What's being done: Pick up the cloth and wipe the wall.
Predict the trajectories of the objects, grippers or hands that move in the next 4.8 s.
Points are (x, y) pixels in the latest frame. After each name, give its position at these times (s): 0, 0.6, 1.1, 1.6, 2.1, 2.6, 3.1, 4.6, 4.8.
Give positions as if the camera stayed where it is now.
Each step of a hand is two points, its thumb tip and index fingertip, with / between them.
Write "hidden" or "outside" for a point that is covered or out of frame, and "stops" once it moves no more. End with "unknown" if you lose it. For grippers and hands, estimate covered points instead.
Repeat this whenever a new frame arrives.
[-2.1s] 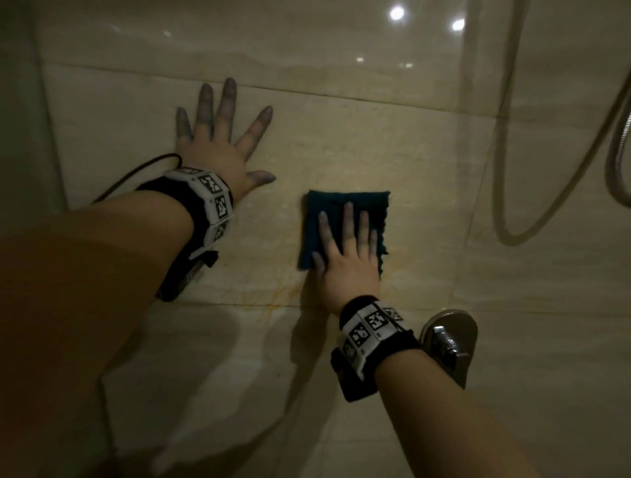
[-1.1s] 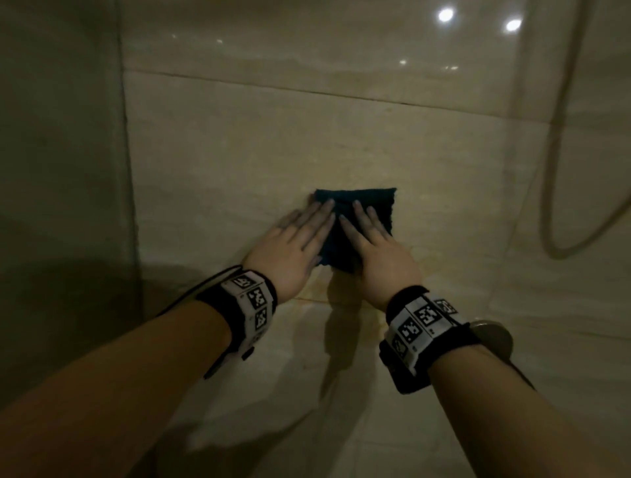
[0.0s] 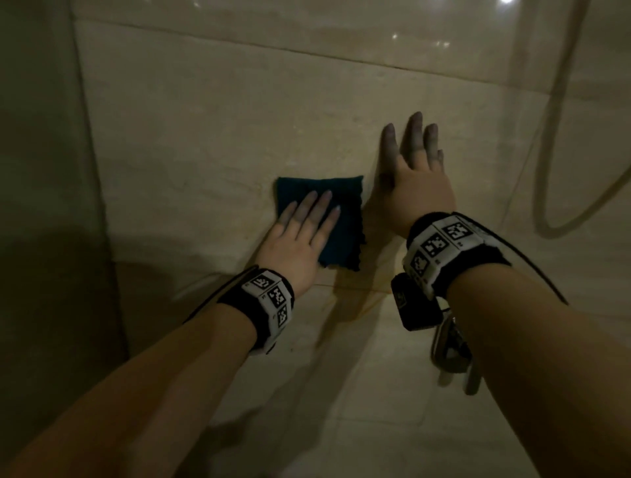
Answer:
dark teal cleaning cloth: (319, 219) (270, 197) (277, 214) (278, 262) (306, 215) (335, 242) (359, 240) (426, 259) (434, 247)
left hand: (320, 248)/(335, 198) (274, 231)/(283, 175) (277, 244)/(293, 194) (269, 293)/(288, 253) (304, 243)/(325, 193) (323, 266)/(355, 228) (348, 263)/(381, 225) (412, 283)/(441, 257) (427, 274)/(452, 245)
right hand: (382, 187)/(389, 123) (386, 202)/(381, 142) (372, 198)/(379, 145) (370, 198)/(376, 148) (394, 207)/(384, 152) (428, 218)/(419, 159) (470, 227)/(448, 167) (482, 257)/(469, 202) (482, 253)/(470, 201)

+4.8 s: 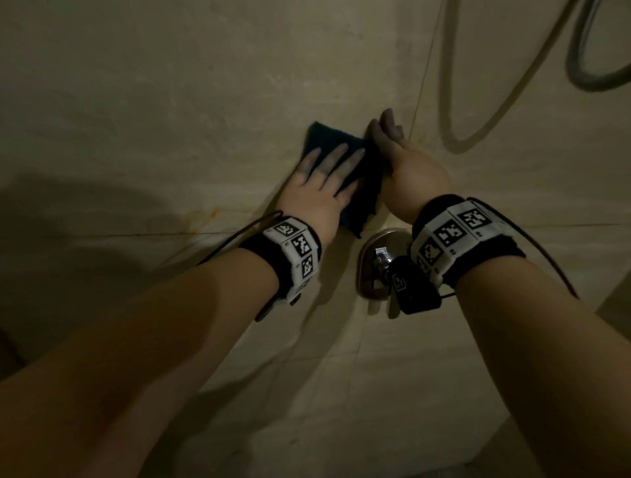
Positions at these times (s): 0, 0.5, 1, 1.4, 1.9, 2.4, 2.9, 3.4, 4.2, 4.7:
dark teal cleaning cloth: (342, 175) (305, 240) (300, 222) (277, 279) (275, 231) (244, 282) (236, 222) (212, 269) (172, 266) (210, 259)
left hand: (337, 206)/(361, 171) (299, 256)/(325, 226) (295, 245)/(323, 210) (263, 307)/(282, 284) (268, 246)/(294, 213) (235, 302)/(261, 264) (225, 253)/(250, 213) (192, 286)/(227, 250) (164, 295)/(188, 248) (205, 283)/(231, 241)
right hand: (389, 175)/(374, 118) (388, 192)/(371, 131) (360, 233)/(352, 181) (352, 256)/(340, 200) (353, 255)/(340, 200) (330, 274)/(306, 222) (317, 271)/(305, 216) (250, 250)/(241, 192) (259, 235)/(225, 186) (266, 233)/(247, 183)

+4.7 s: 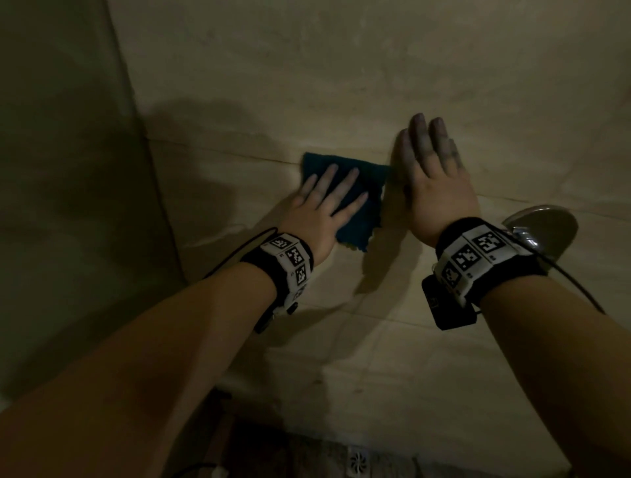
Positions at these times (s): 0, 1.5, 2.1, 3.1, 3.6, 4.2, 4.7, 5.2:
dark teal cleaning cloth: (342, 199) (360, 221) (335, 196) (324, 252) (328, 178) (350, 166) (348, 144) (350, 135)
left hand: (332, 221)/(366, 186) (347, 239)/(375, 220) (324, 216)/(359, 187) (316, 276)/(347, 251) (315, 206)/(352, 169) (325, 224)/(362, 122) (283, 93)/(279, 17) (280, 99)/(278, 25)
right hand: (407, 182)/(403, 124) (413, 201)/(407, 201) (428, 218)/(415, 170) (427, 235)/(422, 225) (414, 239)/(424, 239) (359, 210)/(364, 181) (369, 162)/(363, 125) (351, 164)/(336, 128)

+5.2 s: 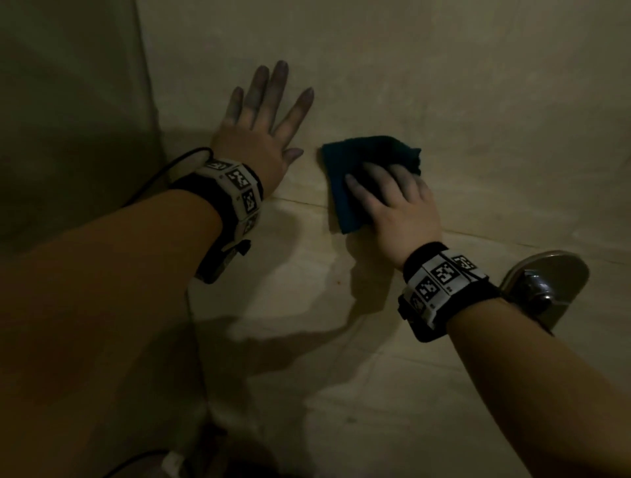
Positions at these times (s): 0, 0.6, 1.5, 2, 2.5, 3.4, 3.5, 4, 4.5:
dark teal cleaning cloth: (369, 180) (342, 297) (387, 269) (438, 223) (370, 272) (372, 275) (371, 276) (454, 219) (354, 265)
left hand: (304, 145)/(306, 82) (313, 209)/(309, 164) (321, 253)/(313, 204) (333, 240)/(322, 186) (319, 243)/(324, 189) (296, 257)/(325, 201) (292, 258)/(325, 202) (287, 260)/(298, 200) (284, 260)/(270, 227)
right hand: (370, 208)/(355, 173) (343, 314)/(336, 301) (384, 286)/(383, 273) (429, 243)/(436, 231) (364, 292)/(363, 279) (370, 304)/(361, 290) (369, 295)/(358, 282) (443, 253)/(441, 233) (357, 286)/(350, 273)

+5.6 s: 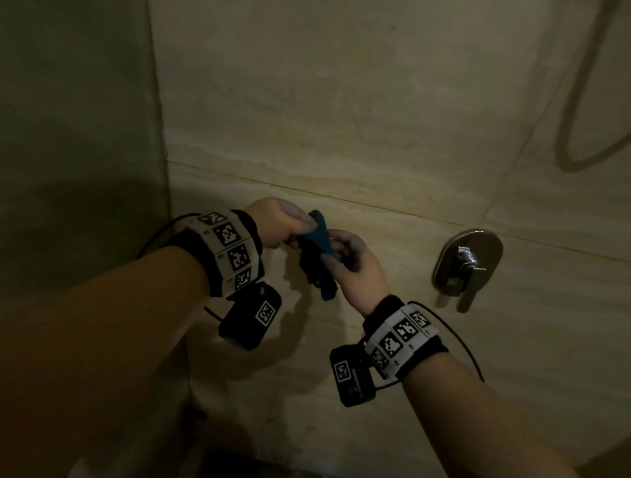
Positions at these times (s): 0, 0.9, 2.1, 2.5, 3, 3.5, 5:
dark teal cleaning cloth: (318, 253) (318, 241) (295, 234) (324, 198) (332, 247) (370, 217) (410, 141)
left hand: (317, 222)/(318, 227) (310, 216)/(307, 212) (261, 215)/(241, 137) (247, 198)/(240, 135) (247, 198)/(241, 136) (321, 214)/(325, 142) (326, 167)/(311, 78)
right hand: (323, 255)/(326, 234) (356, 245)/(360, 233) (303, 248)/(294, 237) (326, 216)/(320, 192) (336, 258)/(328, 242) (368, 235)/(370, 213) (416, 156)/(422, 127)

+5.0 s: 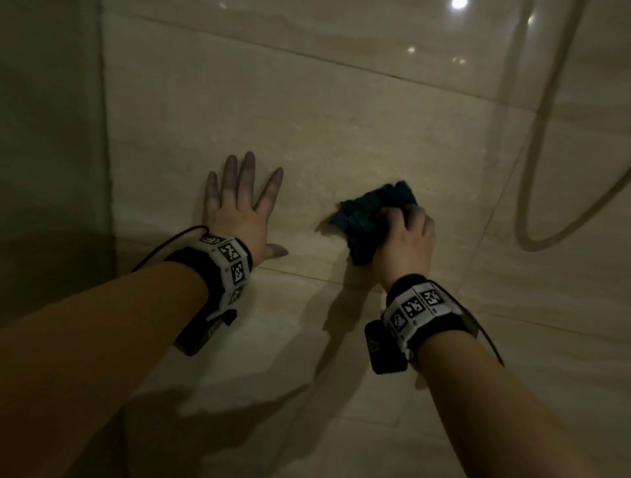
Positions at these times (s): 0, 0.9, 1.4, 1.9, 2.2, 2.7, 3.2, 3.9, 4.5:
dark teal cleaning cloth: (376, 220) (333, 189) (301, 171) (369, 125) (352, 211) (425, 164) (394, 236) (257, 212) (251, 182)
left hand: (291, 247)/(273, 162) (247, 237)/(252, 138) (249, 236)/(248, 138) (248, 235)/(250, 139) (271, 230)/(258, 136) (309, 227)/(323, 150) (308, 221)/(322, 150) (176, 168)/(227, 110) (169, 157)/(226, 107)
right hand: (383, 236)/(387, 207) (333, 217)/(336, 200) (298, 193)/(298, 159) (370, 147)/(376, 108) (347, 236)/(353, 203) (427, 188)/(435, 150) (396, 253)/(400, 230) (257, 244)/(256, 219) (250, 214)/(248, 189)

